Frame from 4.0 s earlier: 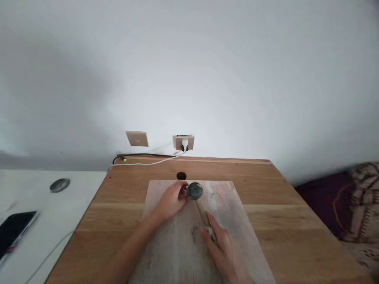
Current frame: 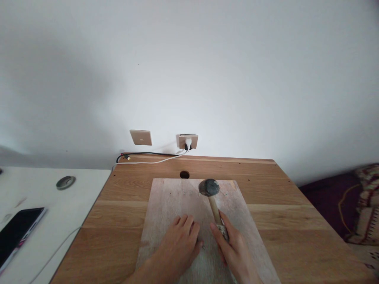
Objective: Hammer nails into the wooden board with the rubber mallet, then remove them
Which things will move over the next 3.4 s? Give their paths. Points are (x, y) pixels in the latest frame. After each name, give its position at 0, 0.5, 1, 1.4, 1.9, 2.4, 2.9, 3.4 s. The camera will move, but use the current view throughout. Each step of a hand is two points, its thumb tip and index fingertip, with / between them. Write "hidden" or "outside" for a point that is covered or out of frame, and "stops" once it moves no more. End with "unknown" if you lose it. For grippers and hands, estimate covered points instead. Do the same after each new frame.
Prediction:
rubber mallet: (216, 212) (214, 215) (212, 216) (209, 216) (195, 212) (192, 212) (204, 211) (214, 214)
small metal nail: hidden (200, 239) (179, 190) (179, 190) (178, 190) (176, 190) hidden hidden
left hand: (199, 243)/(198, 236) (197, 241)/(199, 242) (177, 192)/(179, 194) (177, 193)/(179, 195) (175, 194)/(179, 188) (173, 195)/(178, 185) (180, 205)/(186, 199) (212, 269)/(209, 267)
right hand: (211, 222)/(212, 212) (210, 227)/(211, 216) (208, 228)/(209, 218) (207, 228)/(208, 218) (193, 223)/(193, 210) (192, 224)/(191, 210) (203, 222)/(201, 210) (211, 226)/(210, 215)

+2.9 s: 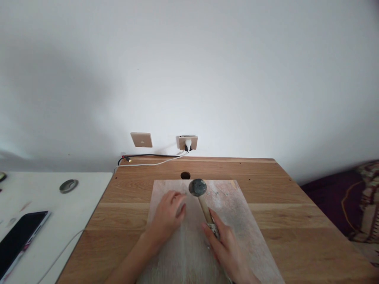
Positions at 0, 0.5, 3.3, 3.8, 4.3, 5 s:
rubber mallet: (206, 211) (216, 214) (218, 236) stops
wooden board: (201, 233) (201, 233) (200, 234) (232, 233) (279, 232) (229, 229)
left hand: (182, 206)/(188, 199) (215, 269)/(212, 268) (151, 233)/(155, 219) (188, 255)/(196, 233) (242, 263)/(242, 234) (181, 238)/(186, 229)
right hand: (205, 222)/(203, 211) (213, 226)/(212, 215) (242, 262)/(239, 245) (294, 274)/(275, 250) outside/(344, 264) (323, 283)/(296, 261)

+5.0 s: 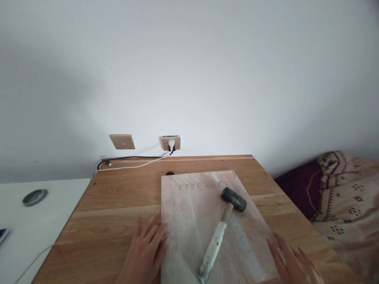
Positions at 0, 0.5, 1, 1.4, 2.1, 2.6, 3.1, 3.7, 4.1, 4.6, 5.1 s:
rubber mallet: (223, 222) (188, 227) (201, 229) (197, 229) stops
wooden board: (212, 224) (175, 226) stops
left hand: (164, 240)/(169, 230) (128, 245)/(134, 227) (128, 243)/(131, 226) (140, 198)/(146, 193) (143, 186)/(141, 191) (151, 193)/(152, 196) (153, 179)/(153, 188) (161, 186)/(159, 194) (163, 186)/(159, 193) (167, 184)/(165, 190) (156, 195)/(160, 196)
right hand: (288, 262)/(268, 245) (192, 248)/(184, 231) (194, 253)/(190, 237) (200, 189)/(199, 187) (199, 176)/(198, 180) (190, 184)/(189, 189) (187, 185)/(182, 189) (183, 188)/(179, 192) (178, 178)/(179, 186) (177, 179)/(176, 185) (182, 187)/(184, 189)

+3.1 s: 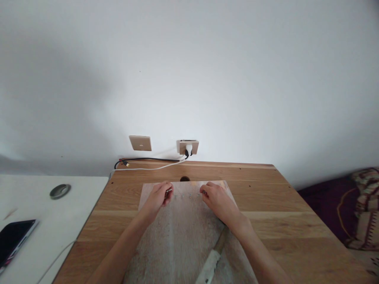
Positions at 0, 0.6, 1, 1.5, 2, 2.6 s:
bunch of small metal nails: hidden hidden hidden hidden (175, 213) (179, 223)
left hand: (171, 184)/(171, 193) (178, 191)/(176, 199) (181, 192)/(176, 199) (185, 190)/(183, 197) (174, 201)/(179, 202) (180, 211)/(181, 210)
right hand: (205, 193)/(200, 197) (201, 195)/(196, 199) (197, 185)/(197, 194) (196, 185)/(194, 192) (199, 195)/(202, 197) (182, 218)/(172, 220)

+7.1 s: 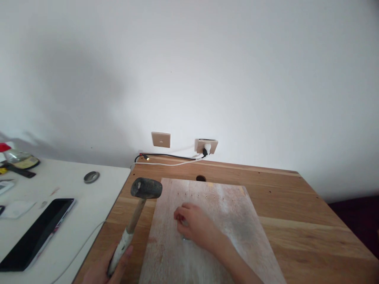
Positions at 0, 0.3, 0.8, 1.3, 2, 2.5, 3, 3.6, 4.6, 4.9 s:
rubber mallet: hidden hidden (151, 213) (156, 214) (157, 215) (158, 215) (165, 213) (155, 216) (165, 213) (167, 212)
small metal nail: (175, 218) (178, 192) (178, 192) hidden hidden hidden hidden hidden hidden hidden
small metal nail: hidden hidden hidden hidden hidden hidden hidden (191, 203) (191, 192) (192, 193)
right hand: (181, 221)/(174, 222) (181, 193)/(177, 193) (180, 195)/(174, 189) (187, 223)/(182, 220) (189, 193)/(185, 193) (186, 195)/(183, 189) (194, 217)/(187, 215) (196, 206)/(189, 208) (193, 195)/(189, 192) (192, 196)/(189, 188)

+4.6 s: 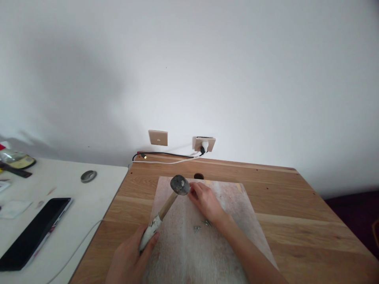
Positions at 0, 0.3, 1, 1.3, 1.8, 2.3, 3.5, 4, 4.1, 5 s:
rubber mallet: (163, 211) (165, 210) (170, 209) (164, 212) (163, 210) (163, 209) (176, 207) stops
small metal nail: hidden hidden hidden hidden (201, 193) (195, 191) (206, 195) (207, 206) (208, 197) (203, 192)
left hand: (152, 234)/(154, 234) (154, 232)/(156, 233) (158, 230)/(158, 232) (155, 232)/(156, 233) (154, 232)/(155, 232) (155, 232)/(156, 233) (167, 227)/(166, 230) (167, 229)/(167, 231) stops
right hand: (191, 193)/(187, 190) (190, 194)/(187, 187) (205, 230)/(196, 232) (203, 230)/(196, 234) (207, 199)/(199, 198) (201, 194)/(194, 193) (213, 205)/(205, 198) (214, 210)/(208, 213) (214, 203)/(207, 204) (206, 194)/(201, 193)

